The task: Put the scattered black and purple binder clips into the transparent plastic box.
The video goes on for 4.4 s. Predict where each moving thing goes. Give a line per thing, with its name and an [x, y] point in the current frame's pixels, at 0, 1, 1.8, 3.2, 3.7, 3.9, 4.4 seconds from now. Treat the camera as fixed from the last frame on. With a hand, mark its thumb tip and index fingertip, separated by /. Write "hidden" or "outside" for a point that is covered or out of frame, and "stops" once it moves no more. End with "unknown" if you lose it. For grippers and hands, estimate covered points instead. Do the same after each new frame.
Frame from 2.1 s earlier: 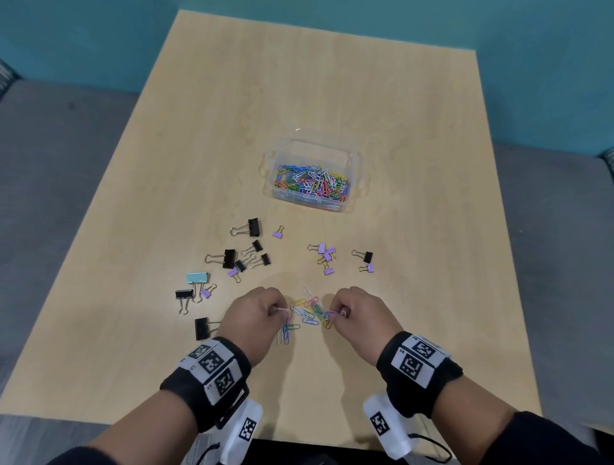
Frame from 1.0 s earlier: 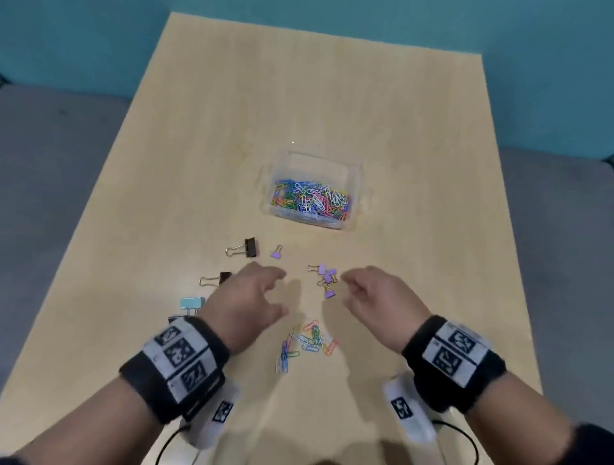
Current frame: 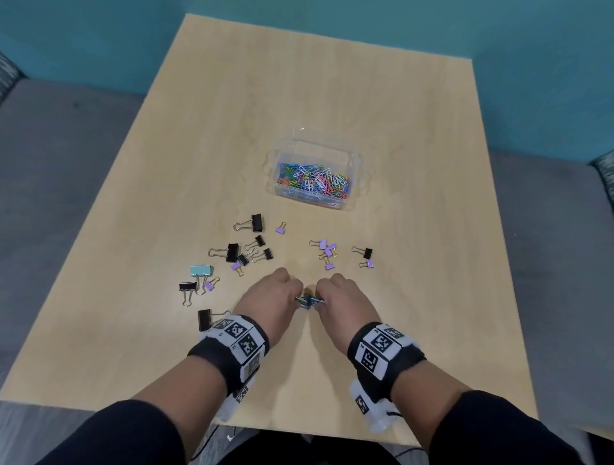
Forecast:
left hand: [297, 299]/[291, 298] [292, 219]/[287, 222] [274, 324]/[280, 303] [286, 304]/[282, 296] [281, 306]/[287, 298] [289, 305]/[298, 287] [280, 302]/[288, 296]
right hand: [319, 301]/[320, 300] [347, 237]/[353, 239] [341, 324]/[353, 326] [325, 310]/[331, 304] [327, 305]/[327, 306] [323, 308]/[320, 301] [331, 309]/[314, 299]

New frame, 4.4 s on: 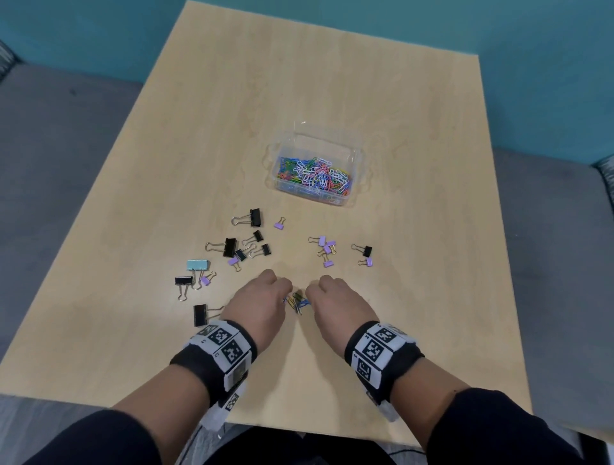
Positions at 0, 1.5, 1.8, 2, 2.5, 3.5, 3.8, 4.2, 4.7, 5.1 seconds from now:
bunch of colored paper clips: [298, 301] [298, 308] [299, 307] [299, 306] [298, 306] [298, 303] [298, 303] [298, 303] [297, 299] [319, 292]
left hand: [277, 299]/[285, 293] [285, 312]/[281, 307] [283, 307]/[282, 309] [276, 311]/[283, 309] [264, 329]/[287, 317] [290, 178]/[292, 171] [280, 194]/[287, 185] [299, 315]/[282, 310] [274, 313]/[275, 316] [269, 323]/[280, 322]
right hand: [328, 308]/[311, 297] [309, 318]/[314, 310] [319, 313]/[312, 309] [319, 314]/[313, 310] [333, 344]/[324, 328] [345, 193]/[345, 186] [355, 191]/[350, 190] [307, 303]/[305, 296] [307, 297]/[306, 295] [332, 293]/[330, 300]

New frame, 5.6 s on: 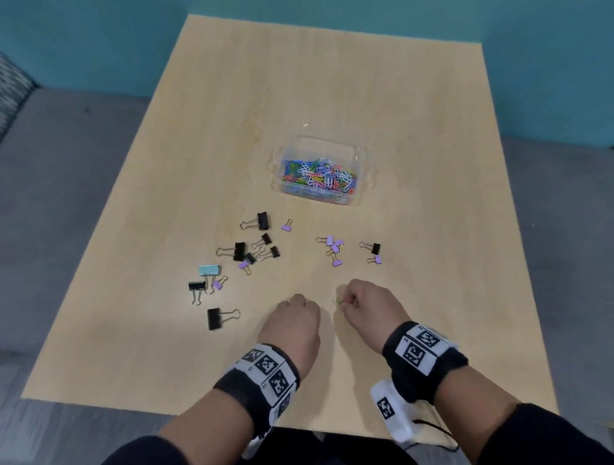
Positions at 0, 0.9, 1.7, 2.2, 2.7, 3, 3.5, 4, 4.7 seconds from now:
large black binder clip: [217, 318] [217, 318] [222, 319] [167, 297] hidden hidden hidden [168, 289] hidden
medium black binder clip: [197, 288] [197, 288] [197, 288] [197, 288] [194, 281] [198, 280] [209, 283] [180, 276] hidden
light blue binder clip: [209, 271] [209, 271] [209, 271] [209, 271] [209, 271] [209, 271] [209, 271] [209, 271] [219, 264]
left hand: [304, 323]/[309, 315] [290, 171]/[286, 174] [227, 326]/[219, 313] [166, 290]/[171, 285] [214, 278]/[187, 279] [215, 283]/[191, 279] [211, 283]/[202, 285] [180, 265]/[187, 267] [206, 250]/[192, 258]
right hand: [347, 303]/[348, 308] [369, 170]/[366, 165] [381, 265]/[380, 265] [393, 253]/[389, 240] [366, 247]/[378, 246] [366, 248]/[385, 246] [372, 248]/[377, 249] [375, 247]/[380, 252] [365, 248]/[370, 246]

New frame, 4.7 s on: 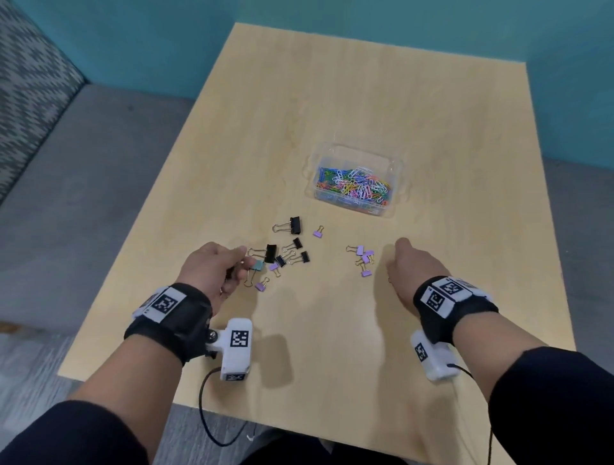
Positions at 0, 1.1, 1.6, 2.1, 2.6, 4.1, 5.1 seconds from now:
light blue binder clip: [256, 266] [243, 246] [316, 136] [348, 148] [375, 158] stops
small purple binder clip: [366, 273] hidden [394, 163] hidden hidden hidden hidden
left hand: [241, 251]/[228, 257] [246, 224]/[234, 249] [316, 127]/[328, 138] [357, 115]/[355, 121] [277, 231]/[279, 229] [267, 279]/[268, 269] [271, 260]/[267, 262]
right hand: [397, 261]/[402, 260] [356, 267]/[363, 265] [385, 145]/[382, 146] [390, 128]/[386, 130] [386, 193]/[377, 187] [370, 263]/[370, 255] [359, 249]/[370, 251]

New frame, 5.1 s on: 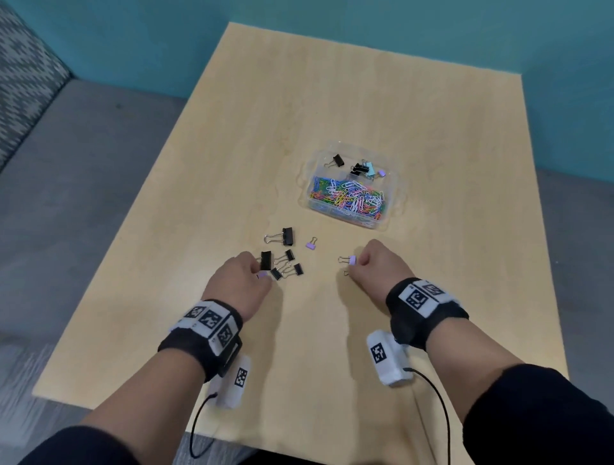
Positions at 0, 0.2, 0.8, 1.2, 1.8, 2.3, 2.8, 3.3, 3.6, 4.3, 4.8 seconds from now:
large black binder clip: [266, 260] [266, 260] [266, 260] [266, 260] [268, 261] [262, 257] [355, 139] hidden hidden hidden hidden
small purple binder clip: [351, 260] [351, 260] [351, 260] [351, 258] [356, 258] [369, 223] [382, 190] [394, 158] hidden hidden hidden
left hand: [262, 274]/[257, 276] [264, 272]/[257, 275] [265, 281]/[261, 278] [242, 251]/[246, 251] [278, 270]/[261, 258] [268, 266]/[252, 257] [355, 145]/[350, 135] [305, 152]/[305, 153] [290, 206]/[292, 196] [288, 240]/[280, 227] [252, 236]/[254, 233]
right hand: [353, 264]/[364, 265] [352, 269]/[358, 265] [371, 260]/[368, 253] [344, 260]/[355, 250] [353, 247]/[353, 245] [304, 245]/[313, 232] [342, 243]/[340, 233] [388, 145]/[386, 142] [374, 142]/[372, 140] [306, 277]/[291, 257] [317, 291]/[303, 279]

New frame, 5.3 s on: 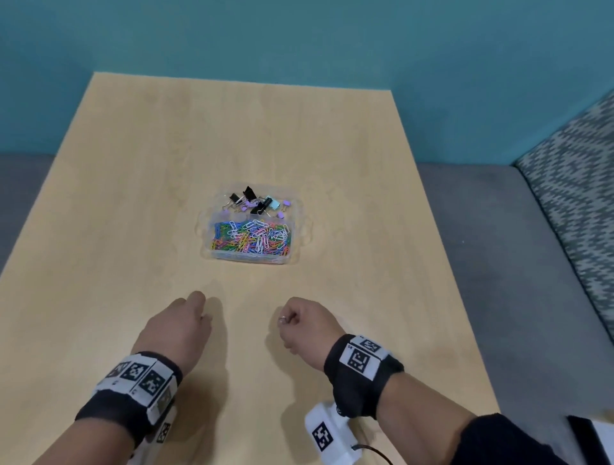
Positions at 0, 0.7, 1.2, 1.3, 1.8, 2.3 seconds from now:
large black binder clip: hidden [142, 290] [229, 189] [236, 191] hidden hidden
small black binder clip: [284, 319] [274, 274] hidden hidden hidden hidden
small black binder clip: [187, 348] [187, 348] [187, 348] [187, 348] [186, 352] [190, 285]
left hand: [207, 313]/[195, 319] [148, 272]/[157, 265] [236, 170]/[235, 174] [246, 165]/[246, 174] [137, 361]/[129, 345] [123, 445]/[116, 363]
right hand: [286, 329]/[281, 330] [274, 266]/[271, 266] [279, 231]/[273, 229] [270, 268]/[264, 269] [196, 344]/[192, 323] [203, 285]/[207, 292]

